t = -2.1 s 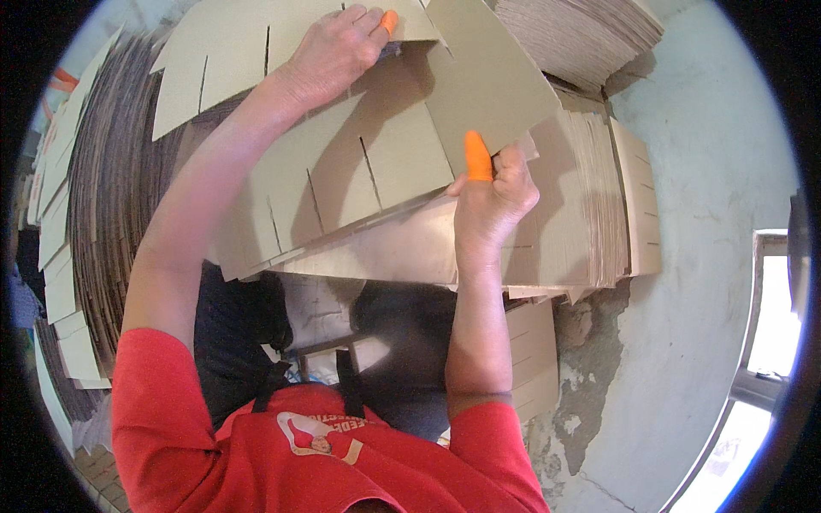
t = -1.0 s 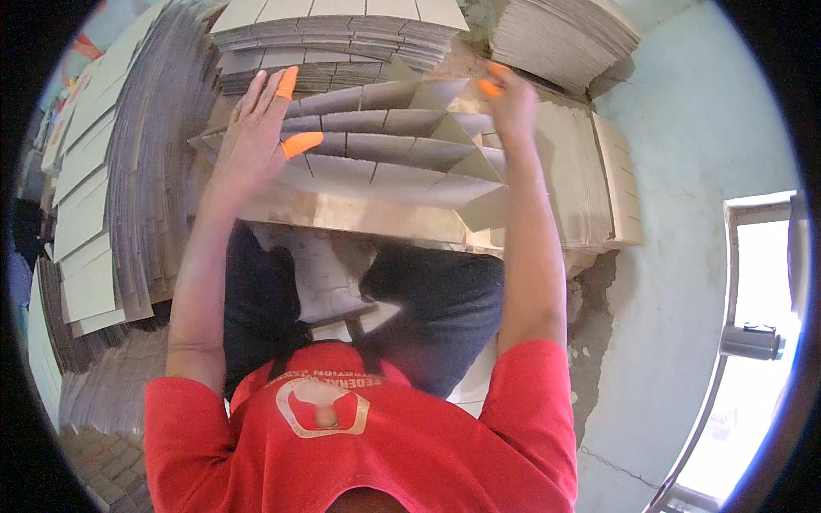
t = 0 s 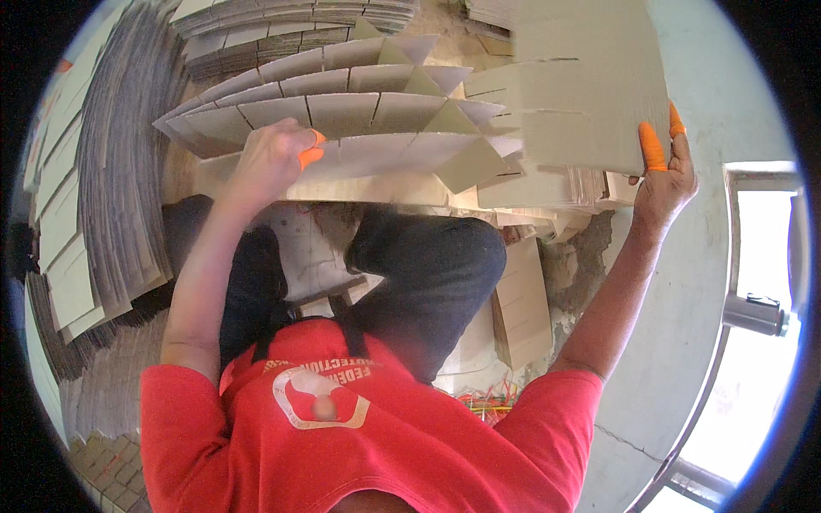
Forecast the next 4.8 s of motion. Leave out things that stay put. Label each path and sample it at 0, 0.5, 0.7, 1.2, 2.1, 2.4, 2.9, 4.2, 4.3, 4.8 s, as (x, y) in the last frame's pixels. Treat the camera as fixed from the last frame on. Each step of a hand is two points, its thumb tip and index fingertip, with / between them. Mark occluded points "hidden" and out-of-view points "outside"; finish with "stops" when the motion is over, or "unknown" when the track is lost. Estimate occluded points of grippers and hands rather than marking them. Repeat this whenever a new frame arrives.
cardboard divider grid: (353, 118) (319, 120) (341, 116) (333, 123) (331, 116) (348, 117) (354, 117) (280, 124) stops
long slotted cardboard strip: (314, 60) (314, 60) (314, 60) (314, 60) (298, 55) (329, 50) (351, 47) hidden hidden hidden
short slotted cardboard sheet: (590, 83) (469, 89) (443, 91) (436, 92) (367, 99) (395, 117) stops
short slotted cardboard sheet: hidden hidden hidden hidden (525, 117) (525, 117) (537, 132) (349, 73) (351, 72) (339, 87)
left hand: (316, 153)/(317, 140) (323, 167)/(320, 153) (329, 126)/(324, 101) (314, 124)/(308, 112) (291, 56)/(284, 53) (298, 46)/(313, 18) (313, 55)/(315, 11) (298, 166)/(294, 161) stops
right hand: (639, 126)/(659, 107) (554, 120)/(577, 76) (533, 113)/(556, 69) (515, 136)/(534, 96) (426, 173)/(414, 129) (481, 138)/(490, 98) (565, 170)/(587, 163) (469, 59)/(483, 5) (467, 57)/(483, 4) (449, 69)/(458, 16)

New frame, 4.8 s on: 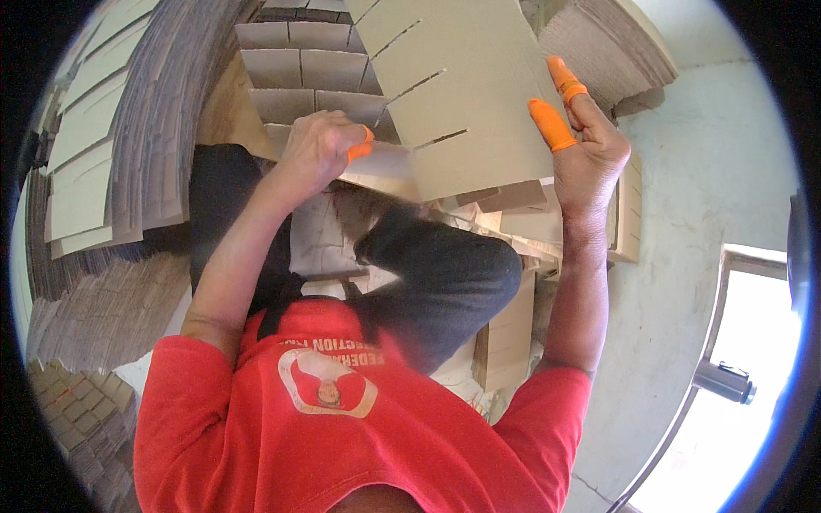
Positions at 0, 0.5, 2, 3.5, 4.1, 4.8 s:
cardboard divider grid: (353, 96) (349, 93) (346, 92) (438, 113) (408, 104) (371, 101)
short slotted cardboard sheet: (462, 90) (450, 88) (407, 74) (400, 116) (395, 107) (395, 107)
short slotted cardboard sheet: hidden hidden (562, 160) (565, 164) (590, 164) (553, 60)
left hand: (362, 146)/(360, 138) (356, 139)/(361, 137) (365, 142)/(364, 138) (386, 159)/(409, 85) (336, 116)/(333, 73) (308, 131)/(309, 105)
right hand: (538, 106)/(560, 67) (519, 100)/(536, 62) (458, 123)/(465, 70) (573, 171)/(599, 163) (602, 204)/(611, 217) (644, 90)/(678, 59)

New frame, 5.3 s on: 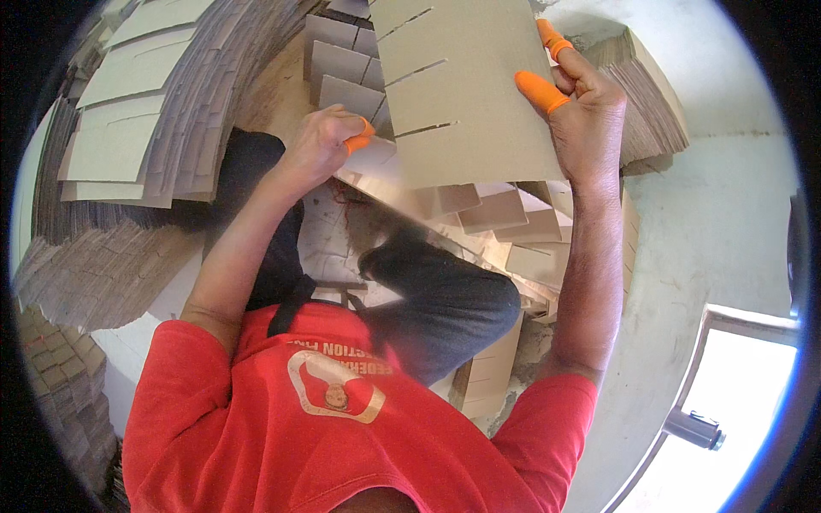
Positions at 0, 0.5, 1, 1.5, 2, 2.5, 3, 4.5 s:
cardboard divider grid: (362, 97) (357, 98) (353, 95) (355, 91) (444, 118) (420, 116) (589, 97) hidden
short slotted cardboard sheet: (468, 90) (463, 96) (437, 100) (394, 91) (379, 84) hidden hidden hidden
short slotted cardboard sheet: hidden hidden hidden (570, 177) (570, 177) (570, 177) (570, 177) (547, 184)
left hand: (361, 138)/(364, 133) (362, 139)/(365, 134) (365, 139)/(364, 134) (369, 136)/(368, 128) (371, 138)/(374, 121) (399, 88)/(439, 55) (521, 22)/(520, 16) (416, 4)/outside
right hand: (525, 81)/(542, 30) (506, 80)/(525, 36) (490, 96)/(503, 46) (429, 98)/(432, 70) (406, 108)/(409, 97) (456, 139)/(475, 123) (591, 173)/(631, 156) (593, 218)/(618, 210)

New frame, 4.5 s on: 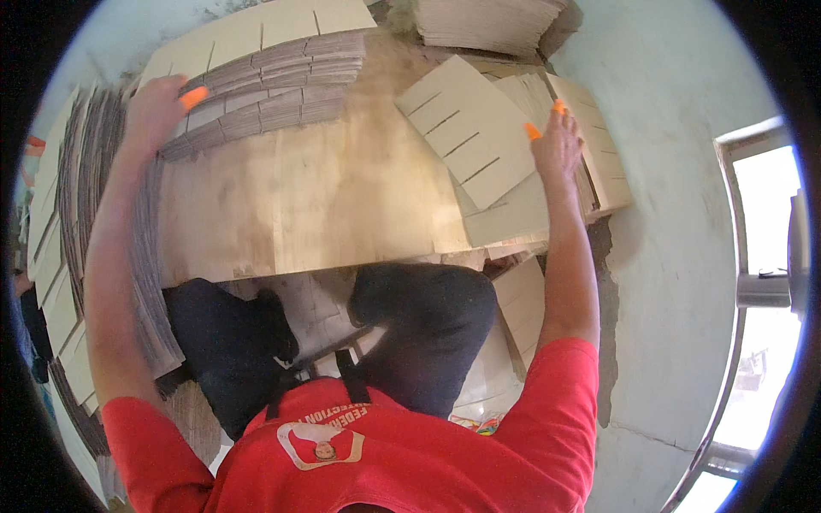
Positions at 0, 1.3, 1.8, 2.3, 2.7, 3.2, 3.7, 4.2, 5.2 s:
short slotted cardboard sheet: (472, 131) (461, 47) (459, 52) (463, 58) (468, 51) (453, 62) (436, 63) (448, 54) (428, 70)
long slotted cardboard strip: (257, 32) (227, 51) (241, 85) (240, 99) (243, 97) (290, 173) (304, 184) (313, 193) (322, 227)
long slotted cardboard strip: hidden hidden hidden hidden hidden (255, 44) (231, 56) (249, 80) (301, 163)
left hand: (200, 92)/(183, 82) (286, 35)/(293, 22) (286, 84)/(291, 70) (286, 92)/(290, 76) (298, 103)/(304, 84) (354, 155)/(347, 108) (280, 57)/(290, 40) (308, 96)/(318, 74) (282, 52)/(284, 43)
right hand: (539, 134)/(560, 107) (470, 117)/(454, 112) (457, 121)/(442, 116) (455, 123)/(442, 122) (447, 126)/(445, 139) (413, 135)/(412, 134) (403, 136)/(415, 158) (403, 132)/(411, 148) (420, 154)/(409, 148)

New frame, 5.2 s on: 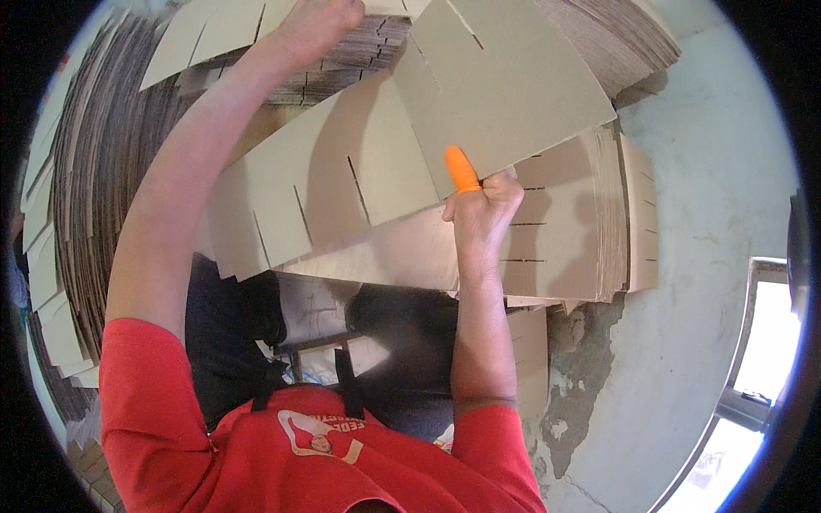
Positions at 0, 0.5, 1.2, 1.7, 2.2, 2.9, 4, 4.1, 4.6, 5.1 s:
short slotted cardboard sheet: (500, 90) (512, 89) (503, 100) (486, 99) (481, 99) (493, 75) (462, 206) stops
long slotted cardboard strip: (340, 237) hidden hidden hidden hidden hidden (363, 272) (359, 266) (363, 258) (363, 258)
long slotted cardboard strip: (333, 173) (337, 170) hidden hidden hidden hidden (355, 217) (351, 214) (363, 203) (299, 227)
long slotted cardboard strip: (263, 26) (281, 39) (336, 167) (346, 174) (346, 177) hidden (342, 204) (336, 197) (345, 183) (238, 258)
long slotted cardboard strip: hidden hidden (298, 19) (270, 21) (261, 38) (273, 74) (334, 149) (328, 145) (335, 130) (334, 149)
short slotted cardboard sheet: (552, 224) (552, 224) (552, 224) (552, 224) (552, 224) (552, 224) (552, 224) (552, 224) (550, 209) (619, 219)
left hand: (337, 22)/(342, 13) (357, 45)/(373, 24) (412, 189)/(412, 124) (351, 21)/outside (349, 25)/(371, 0) (366, 75)/(391, 41) (265, 184)/(263, 141) (254, 187)/(251, 147) (256, 191)/(260, 163) (278, 216)/(270, 172)
right hand: (470, 186)/(460, 178) (464, 190)/(467, 189) (477, 162)/(490, 157) (463, 164)/(475, 173) (458, 162)/(473, 173) (470, 166)/(514, 139) (462, 100)/(465, 80) (476, 102)/(485, 74) (581, 235)/(606, 227) (649, 231)/(667, 223)

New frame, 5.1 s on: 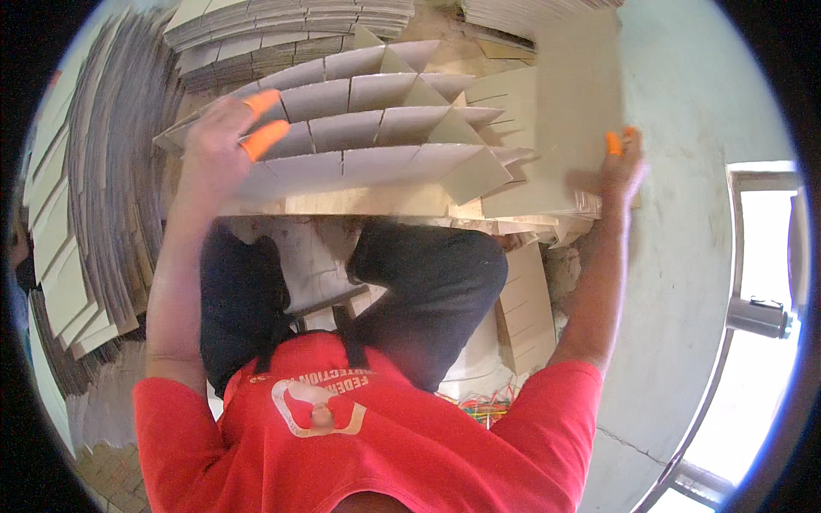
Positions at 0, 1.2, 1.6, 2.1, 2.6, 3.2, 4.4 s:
long slotted cardboard strip: (353, 171) (343, 181) (320, 190) (320, 190) (320, 190) (325, 186) (338, 190)
long slotted cardboard strip: (327, 69) (327, 69) (288, 84) (264, 86) (262, 80) (253, 80) (272, 77)
short slotted cardboard sheet: (575, 115) (435, 91) (422, 105) (411, 99) (383, 104) (376, 104) (380, 118)
left hand: (282, 128)/(277, 90) (331, 172)/(332, 164) (296, 83)/(287, 61) (280, 73)/(281, 62) (282, 70)/(281, 56) (330, 175)/(331, 173) (293, 60)/(296, 49)
right hand: (612, 136)/(627, 126) (517, 91)/(527, 39) (501, 106)/(511, 45) (490, 94)/(486, 41) (428, 107)/(402, 41) (461, 133)/(437, 71) (441, 182)/(435, 123)

